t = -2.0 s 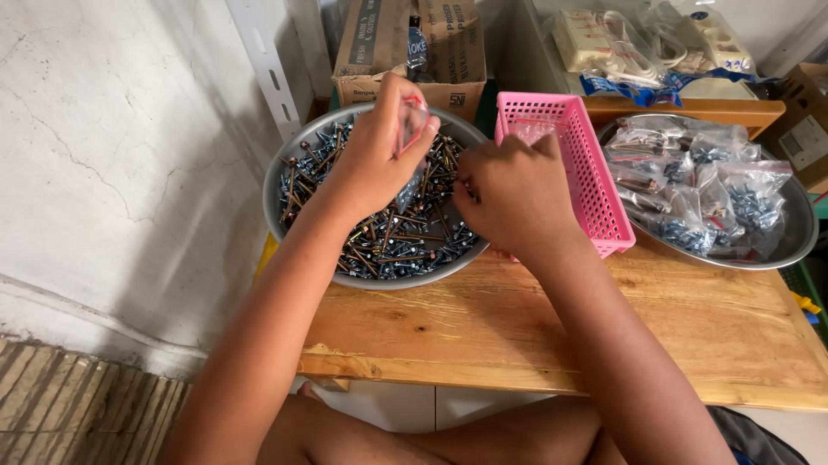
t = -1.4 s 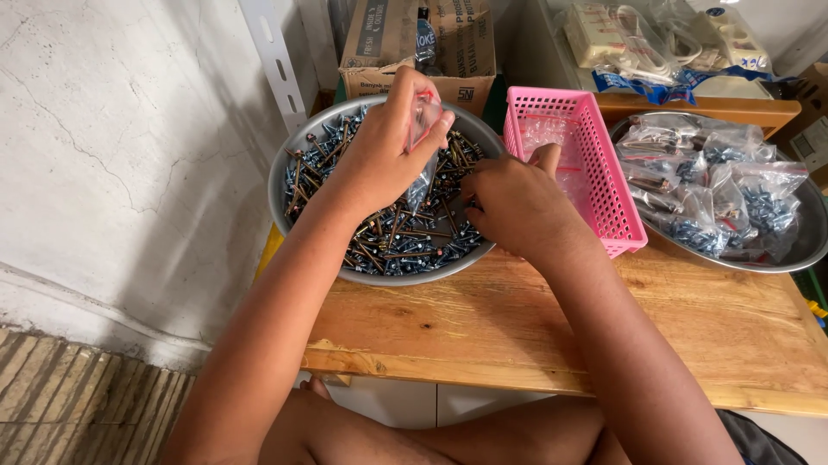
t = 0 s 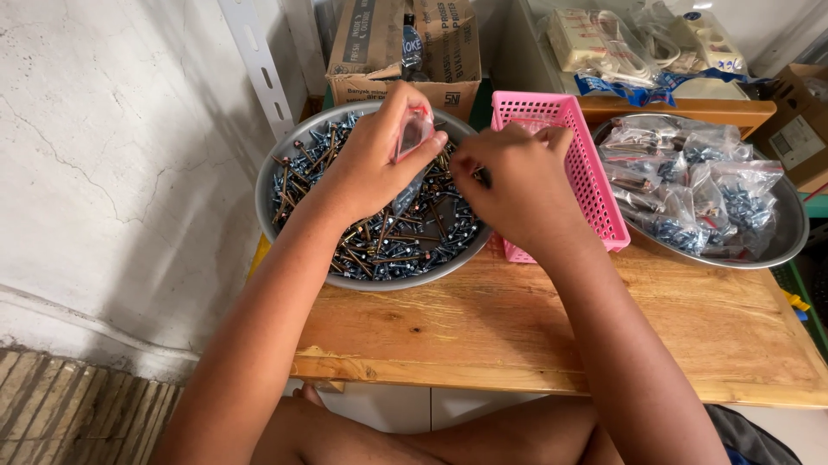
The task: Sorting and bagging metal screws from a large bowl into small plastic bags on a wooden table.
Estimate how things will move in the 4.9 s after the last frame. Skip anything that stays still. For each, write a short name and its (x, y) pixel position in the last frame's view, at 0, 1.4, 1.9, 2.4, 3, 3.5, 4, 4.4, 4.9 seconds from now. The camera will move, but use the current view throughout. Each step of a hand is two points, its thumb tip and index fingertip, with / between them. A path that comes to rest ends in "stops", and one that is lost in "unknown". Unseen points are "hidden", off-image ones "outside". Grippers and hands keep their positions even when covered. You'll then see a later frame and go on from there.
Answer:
small zip bag of blue screws: (410, 160) (419, 158) (412, 159) (404, 151) (408, 151) (409, 161) (408, 164) (396, 149) (393, 140)
left hand: (442, 138)/(425, 118) (452, 154)/(434, 127) (441, 136)/(422, 115) (429, 127)/(408, 101) (433, 132)/(414, 112) (437, 136)/(419, 117) (437, 150)/(425, 125) (422, 119)/(402, 101) (415, 106)/(395, 90)
right hand: (459, 168)/(456, 171) (450, 143)/(450, 134) (463, 159)/(463, 162) (444, 218)/(445, 214) (449, 226)/(448, 218) (465, 134)/(463, 134) (434, 138)/(434, 130) (443, 218)/(450, 210) (449, 206)/(446, 218)

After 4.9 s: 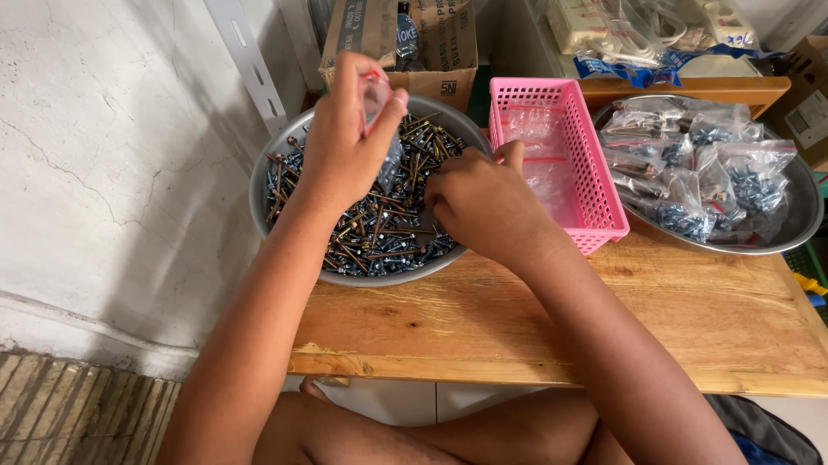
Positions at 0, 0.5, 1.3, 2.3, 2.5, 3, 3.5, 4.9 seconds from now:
small zip bag of blue screws: (382, 132) (329, 87) (345, 97) (401, 155) (398, 155) (394, 143) (391, 141) (394, 149)
left hand: (402, 96)/(381, 80) (355, 67)/(331, 56) (369, 84)/(348, 65) (431, 133)/(412, 111) (428, 131)/(407, 108) (424, 119)/(398, 93) (422, 116)/(397, 94) (428, 124)/(406, 103)
right hand: (442, 198)/(440, 209) (446, 163)/(416, 117) (433, 219)/(442, 223) (446, 157)/(452, 162) (451, 199)/(460, 198) (455, 200)/(458, 203) (461, 205)/(454, 205) (448, 175)/(455, 173)

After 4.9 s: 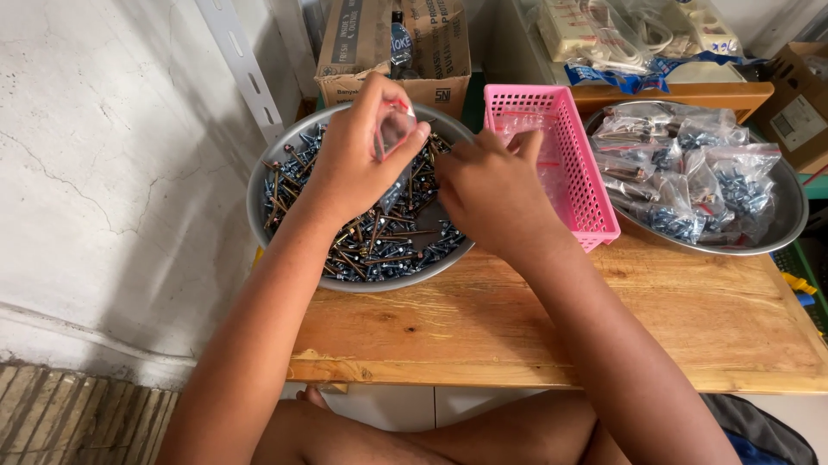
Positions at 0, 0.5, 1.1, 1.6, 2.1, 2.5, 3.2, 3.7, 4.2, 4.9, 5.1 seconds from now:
small zip bag of blue screws: (393, 155) (383, 142) (385, 143) (397, 161) (378, 139) (380, 141) (384, 142) (408, 165) (381, 144) (380, 146) (386, 153)
left hand: (426, 131)/(404, 110) (410, 113)/(381, 91) (411, 112)/(388, 94) (428, 146)/(406, 117) (403, 112)/(378, 98) (404, 110)/(380, 98) (409, 117)/(385, 103) (434, 162)/(424, 126) (407, 113)/(380, 97) (408, 118)/(381, 103) (416, 126)/(389, 105)
right hand: (446, 180)/(452, 178) (443, 200)/(447, 211) (474, 147)/(439, 138) (440, 156)/(412, 124) (436, 230)/(428, 233) (428, 245)/(431, 255) (450, 173)/(443, 178) (431, 133)/(426, 114) (432, 232)/(429, 239) (436, 197)/(438, 198) (445, 147)/(447, 147)

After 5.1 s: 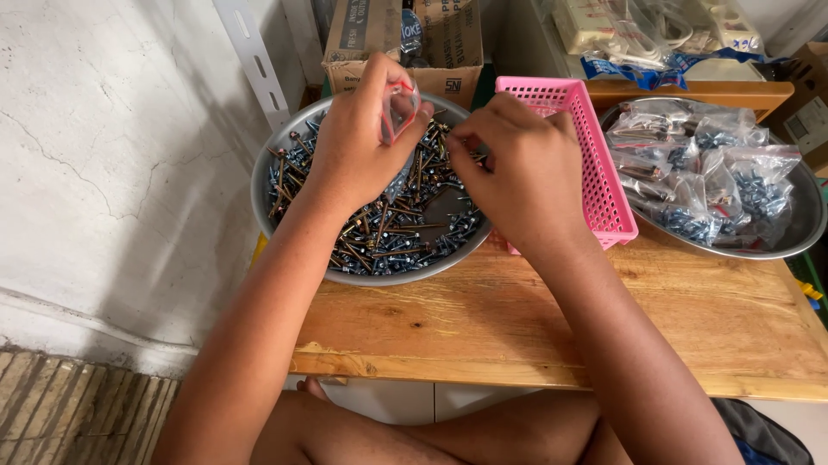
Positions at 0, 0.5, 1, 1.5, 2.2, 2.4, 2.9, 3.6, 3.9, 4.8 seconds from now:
small zip bag of blue screws: (399, 142) (414, 159) (389, 132) (390, 131) (427, 167) (421, 167) (375, 122) (386, 133) (417, 156) (379, 124)
left hand: (430, 114)/(404, 92) (448, 156)/(435, 117) (418, 100)/(391, 85) (422, 103)/(397, 86) (464, 166)/(453, 134) (459, 150)/(446, 128) (401, 90)/(375, 66) (416, 101)/(391, 79) (454, 145)/(434, 116) (405, 90)/(382, 72)
right hand: (460, 138)/(462, 137) (434, 126)/(441, 114) (431, 209)/(445, 205) (443, 210)/(439, 212) (458, 114)/(459, 107) (458, 116)/(461, 104) (437, 224)/(433, 226) (427, 186)/(432, 180) (456, 116)/(462, 113) (435, 242)/(445, 242)

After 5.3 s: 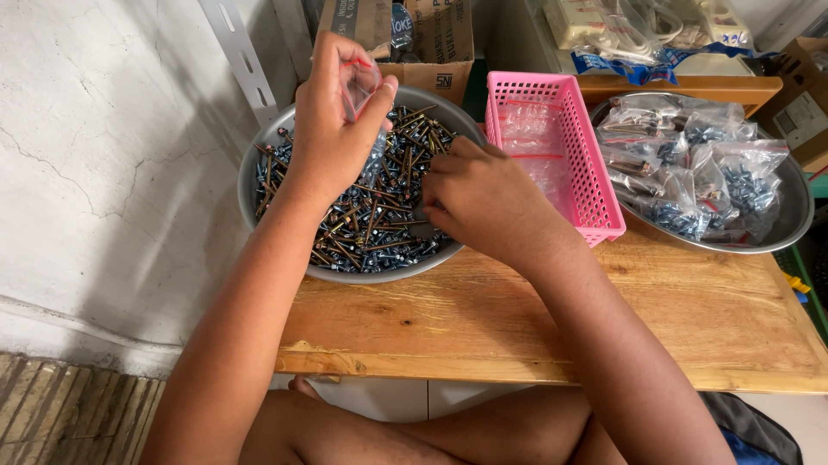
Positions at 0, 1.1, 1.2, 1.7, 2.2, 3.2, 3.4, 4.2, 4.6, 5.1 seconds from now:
small zip bag of blue screws: (367, 121) (396, 145) (398, 145) (429, 129) (451, 125) (442, 148) (450, 145) (444, 144) (420, 117) (474, 48)
left hand: (393, 85)/(369, 68) (431, 120)/(413, 94) (427, 117)/(412, 94) (427, 97)/(425, 89) (423, 93)/(425, 67) (433, 112)/(432, 124) (423, 107)/(435, 121) (421, 101)/(426, 103) (403, 73)/(380, 55) (445, 130)/(400, 18)
right hand: (429, 204)/(436, 203) (436, 146)/(465, 65) (411, 167)/(432, 82) (429, 128)/(449, 100) (480, 88)/(475, 110) (452, 119)/(451, 114) (464, 110)/(463, 106) (473, 91)/(468, 129) (427, 175)/(468, 89) (471, 118)/(488, 45)

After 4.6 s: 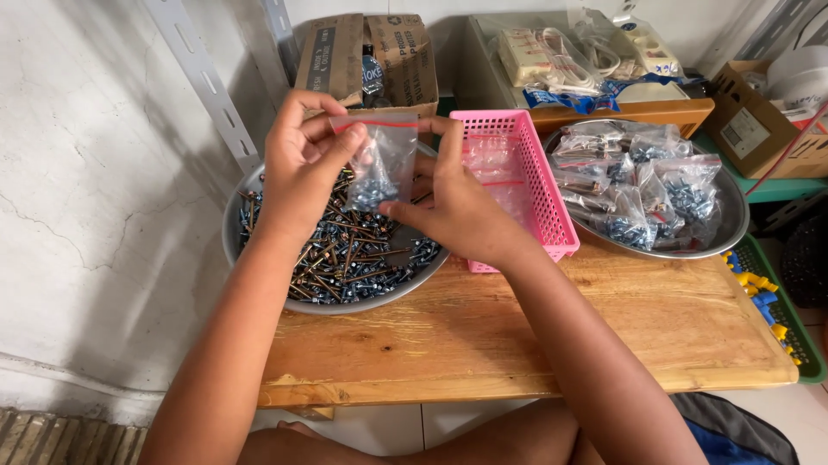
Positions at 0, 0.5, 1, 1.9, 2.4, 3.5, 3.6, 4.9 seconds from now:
small zip bag of blue screws: (376, 161) (414, 103) (408, 131) (441, 171) (725, 164) (672, 154) stops
empty clear zip bag: (490, 158) (490, 158) (490, 158) (490, 158) (490, 158) (490, 158) (503, 148) (551, 169)
left hand: (357, 126)/(338, 112) (401, 170)/(349, 83) (398, 169)/(416, 113) (488, 179)/(472, 170) (707, 216)/(745, 182) (493, 190)/(500, 186) (504, 180)/(511, 184) (530, 159)/(562, 142)
right hand: (389, 210)/(418, 134) (421, 159)/(425, 100) (408, 180)/(414, 135) (498, 134)/(494, 166) (745, 166)/(739, 213) (707, 174)/(708, 223) (697, 177)/(700, 221) (689, 167)/(694, 216)

